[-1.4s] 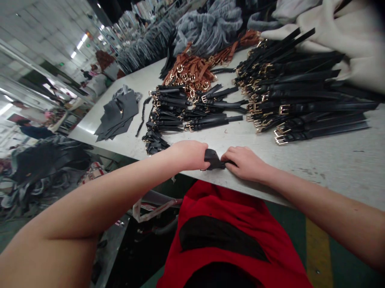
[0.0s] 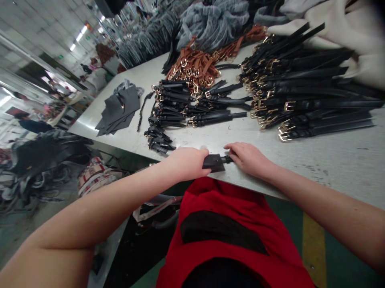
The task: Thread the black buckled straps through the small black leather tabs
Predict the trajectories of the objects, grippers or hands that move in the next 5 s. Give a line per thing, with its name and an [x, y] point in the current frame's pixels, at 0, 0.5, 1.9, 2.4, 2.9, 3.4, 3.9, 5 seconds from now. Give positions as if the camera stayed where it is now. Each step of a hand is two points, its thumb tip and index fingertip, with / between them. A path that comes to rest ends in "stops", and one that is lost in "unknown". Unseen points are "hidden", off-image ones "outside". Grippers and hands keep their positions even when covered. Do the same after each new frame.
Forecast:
black electric trimmer: [209, 163] [194, 161] [198, 176] [215, 167] [205, 164] [180, 179] [169, 176] [174, 171]
black strap with gold buckle: [231, 158] [231, 160] [231, 163] [234, 163] [235, 161] [274, 144] hidden hidden
left hand: [213, 169]/[205, 159] [195, 170]/[187, 161] [199, 187]/[191, 177] [221, 172]/[212, 161] [206, 172]/[196, 162] [180, 188]/[180, 178] [168, 185]/[171, 175] [175, 180]/[171, 173]
right hand: [231, 155]/[224, 149] [226, 161]/[225, 156] [232, 161]/[224, 157] [235, 158]/[230, 157] [236, 158]/[231, 158] [270, 148]/[274, 142] [228, 123]/[228, 115] [214, 148]/[213, 149]

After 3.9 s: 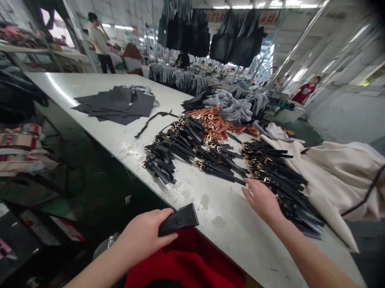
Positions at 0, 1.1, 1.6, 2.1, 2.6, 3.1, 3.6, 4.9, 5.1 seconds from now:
black electric trimmer: [176, 221] [190, 219] [198, 200] [218, 206] [232, 210] [216, 204] [214, 208] [204, 225] [211, 223]
black strap with gold buckle: hidden [227, 208] [231, 212] [234, 212] [235, 212] [233, 211] [231, 212] [235, 227] [236, 228]
left hand: [174, 236]/[175, 220] [194, 236]/[182, 219] [205, 211]/[190, 198] [227, 214]/[212, 199] [235, 218]/[222, 201] [223, 214]/[209, 198] [221, 217]/[206, 203] [210, 240]/[193, 220] [218, 238]/[200, 220]
right hand: [245, 189]/[245, 181] [225, 205]/[220, 204] [226, 207]/[221, 206] [228, 205]/[222, 200] [229, 204]/[223, 197] [228, 204]/[223, 199] [227, 205]/[222, 202] [231, 228]/[230, 223] [233, 227]/[230, 221]

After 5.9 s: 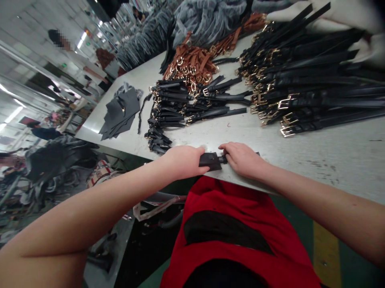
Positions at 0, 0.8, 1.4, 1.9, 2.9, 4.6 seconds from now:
black electric trimmer: [206, 161] [195, 167] [183, 187] [198, 165] [204, 155] hidden
black strap with gold buckle: [230, 158] [229, 160] [223, 163] [230, 159] [235, 156] [322, 120]
left hand: [212, 168]/[203, 158] [198, 175]/[189, 166] [182, 197]/[179, 184] [200, 172]/[192, 163] [206, 162]/[196, 156] unknown
right hand: [229, 155]/[220, 150] [231, 156]/[220, 150] [202, 183]/[196, 176] [231, 156]/[227, 155] [233, 154]/[229, 154] [340, 126]/[335, 118]

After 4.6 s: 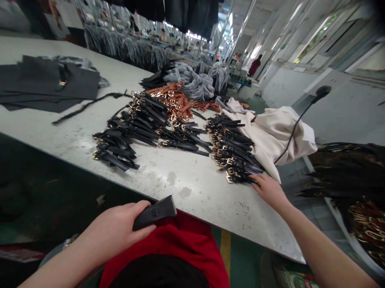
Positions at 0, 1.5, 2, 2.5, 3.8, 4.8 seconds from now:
black electric trimmer: hidden [145, 203] [164, 181] [185, 175] [167, 181] [176, 178]
right hand: [253, 184]/[250, 179] [180, 182]/[179, 177] [188, 176]/[183, 174] [189, 173]/[184, 168] [188, 176]/[182, 177] [186, 183]/[184, 178]

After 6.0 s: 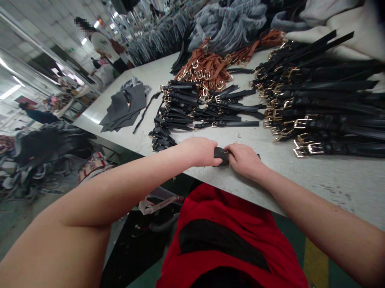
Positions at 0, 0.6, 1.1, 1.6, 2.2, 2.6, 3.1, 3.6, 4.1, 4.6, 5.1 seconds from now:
black electric trimmer: [218, 155] [191, 172] [214, 165] [212, 167] [215, 163] [206, 168] [180, 191] [176, 197] [176, 199] [178, 203] [176, 206]
black strap with gold buckle: [234, 158] [231, 165] [234, 161] [234, 163] [233, 164] [231, 164] [229, 167] [225, 168] [225, 168] [221, 168] [222, 168]
left hand: [220, 161]/[210, 152] [195, 181]/[186, 172] [218, 172]/[207, 162] [220, 171]/[206, 162] [217, 169]/[206, 163] [208, 175]/[198, 168] [179, 201]/[177, 191] [175, 208]/[177, 195] [176, 211]/[178, 196] [177, 214]/[179, 199] [175, 217]/[178, 202]
right hand: [230, 154]/[224, 151] [224, 166]/[223, 162] [228, 161]/[225, 159] [229, 159]/[225, 156] [229, 160]/[225, 157] [228, 160]/[225, 159] [222, 166]/[223, 166] [220, 167]/[222, 167] [220, 167]/[221, 167] [219, 170]/[218, 171] [219, 170]/[222, 173]

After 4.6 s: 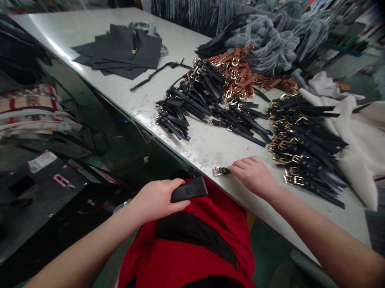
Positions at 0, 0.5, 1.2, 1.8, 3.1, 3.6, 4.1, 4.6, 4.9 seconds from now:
black electric trimmer: [187, 190] [186, 193] [186, 195] [184, 197] [203, 186] [201, 188] [198, 191] [200, 195] [199, 196]
black strap with gold buckle: [236, 170] [235, 170] [236, 171] [236, 172] [243, 174] [240, 181] stops
left hand: [188, 202]/[186, 187] [186, 205]/[185, 189] [187, 209]/[185, 191] [184, 211]/[183, 193] [204, 197]/[198, 182] [202, 201]/[196, 184] [199, 204]/[194, 187] [201, 209]/[195, 192] [199, 210]/[194, 193]
right hand: [235, 171]/[230, 172] [233, 171]/[232, 174] [235, 172]/[233, 174] [235, 167]/[234, 169] [237, 173]/[236, 171] [233, 181]/[230, 180] stops

